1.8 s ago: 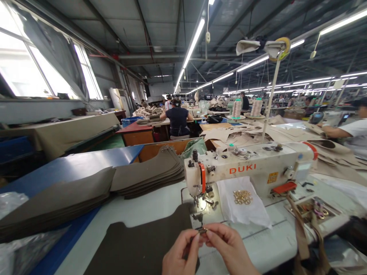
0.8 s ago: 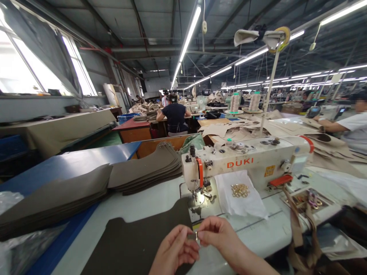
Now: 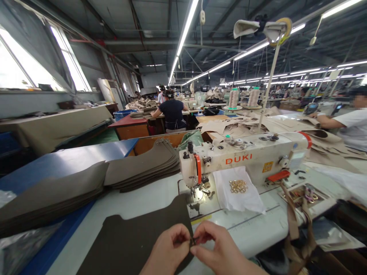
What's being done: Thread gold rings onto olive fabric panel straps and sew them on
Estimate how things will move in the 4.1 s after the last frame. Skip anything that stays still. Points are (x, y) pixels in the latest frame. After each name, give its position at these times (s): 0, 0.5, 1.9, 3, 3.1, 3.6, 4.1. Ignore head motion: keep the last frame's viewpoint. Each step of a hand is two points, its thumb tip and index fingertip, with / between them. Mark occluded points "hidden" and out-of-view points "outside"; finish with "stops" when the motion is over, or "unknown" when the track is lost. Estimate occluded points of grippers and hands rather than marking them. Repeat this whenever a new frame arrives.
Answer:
olive fabric panel: (138, 241) (138, 241) (149, 243) (147, 247) (147, 248) (147, 245) (147, 242)
gold ring: (192, 241) (192, 237) (188, 212) hidden hidden hidden hidden
short olive strap: (192, 238) (195, 235) (192, 211) (196, 213) (196, 215) (193, 214) (192, 214)
left hand: (187, 246)/(188, 245) (192, 242)/(188, 240) (185, 220)/(187, 206) (190, 210)/(193, 215) stops
right hand: (196, 252)/(195, 245) (200, 239)/(197, 243) (195, 212)/(193, 215) (202, 222)/(200, 222) (204, 229)/(199, 224) (196, 227)/(197, 227) (195, 229)/(195, 232)

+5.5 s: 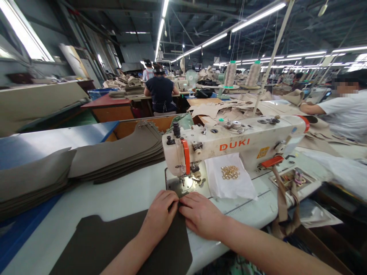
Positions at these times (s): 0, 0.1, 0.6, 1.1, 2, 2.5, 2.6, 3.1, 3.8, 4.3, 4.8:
olive fabric panel: (125, 242) (125, 242) (125, 242) (128, 240) (126, 240) (125, 243) (126, 243) (132, 230) (140, 212) (139, 215) (137, 218)
left hand: (176, 201)/(179, 204) (175, 201)/(178, 203) (177, 202)/(181, 206) (176, 200)/(180, 204) (177, 200)/(181, 203) (177, 199)/(181, 204) (177, 199)/(181, 204) (178, 196)/(183, 199) (180, 184)/(184, 186) (180, 183)/(183, 185) (174, 194)/(182, 188)
right hand: (184, 219)/(180, 214) (184, 219)/(180, 215) (184, 219)/(181, 215) (183, 220)/(183, 218) (184, 219)/(181, 212) (184, 218)/(180, 213) (184, 218)/(180, 212) (184, 208)/(183, 207) (186, 194)/(186, 195) (185, 195)/(185, 194) (185, 199)/(184, 198)

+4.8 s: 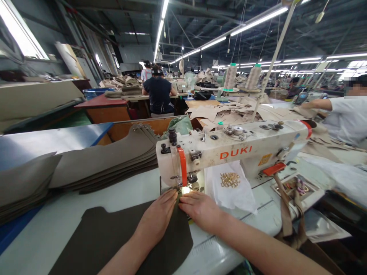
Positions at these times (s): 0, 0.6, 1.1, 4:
olive fabric panel: (126, 235) (130, 230) (125, 238) (110, 157)
olive fabric panel: (22, 178) (22, 178) (22, 178) outside
left hand: (170, 206)/(179, 197) (167, 203)/(178, 194) (171, 201)/(179, 193) outside
right hand: (181, 212)/(180, 211) (181, 210)/(180, 208) (182, 208)/(180, 206) (160, 272)/outside

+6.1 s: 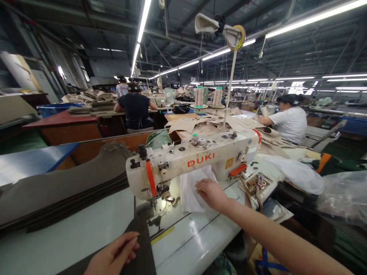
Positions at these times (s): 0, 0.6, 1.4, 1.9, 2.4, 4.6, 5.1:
gold ring: hidden (196, 191) (162, 243) (151, 252) (150, 257) outside (141, 274)
short olive strap: (136, 238) (140, 236) (153, 250) (147, 256) (145, 259) outside (145, 270)
left hand: (138, 239)/(138, 239) (140, 240)/(142, 238) (144, 265)/(151, 260) (143, 266)/(147, 263) (140, 271)/(145, 267) unknown
right hand: (198, 193)/(195, 194) (199, 192)/(197, 195) (165, 245)/(157, 250) (153, 253)/(152, 248) (151, 261)/(150, 250) outside outside

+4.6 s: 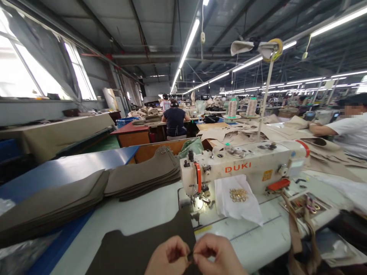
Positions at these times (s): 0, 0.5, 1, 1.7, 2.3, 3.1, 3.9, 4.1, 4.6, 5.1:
olive fabric panel: (140, 251) (140, 251) (140, 251) (149, 257) (148, 262) (149, 262) (149, 259) stops
gold ring: (190, 257) (192, 248) (193, 246) (190, 228) hidden hidden hidden hidden hidden hidden
short olive strap: (191, 255) (194, 246) (196, 244) (194, 226) (193, 224) (194, 225) (195, 227) (195, 227) (194, 228) hidden
right hand: (197, 262)/(194, 263) (198, 254)/(198, 255) (199, 249)/(196, 254) (197, 228)/(196, 231) (194, 224)/(192, 229) (197, 227)/(196, 229) (208, 251)/(204, 247) (209, 258)/(204, 252) (196, 245)/(195, 244) (196, 243)/(195, 245)

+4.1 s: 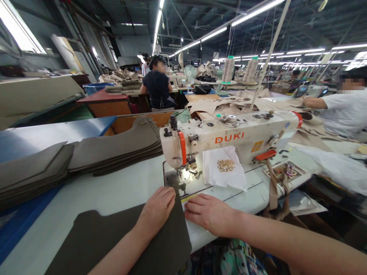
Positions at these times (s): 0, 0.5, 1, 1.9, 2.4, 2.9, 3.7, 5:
olive fabric panel: (122, 237) (122, 236) (122, 236) (122, 236) (122, 237) (133, 217) (136, 204) (136, 199)
left hand: (174, 195)/(177, 199) (174, 194)/(178, 199) (176, 194)/(178, 198) (175, 194)/(178, 198) (173, 197)/(178, 196) (176, 184)/(181, 185) (176, 177)/(181, 178) (171, 184)/(179, 180)
right hand: (191, 223)/(187, 218) (179, 213)/(179, 212) (179, 211)/(179, 212) (181, 210)/(178, 209) (179, 206)/(178, 206) (182, 194)/(183, 194) (182, 185)/(183, 186) (179, 189)/(182, 189)

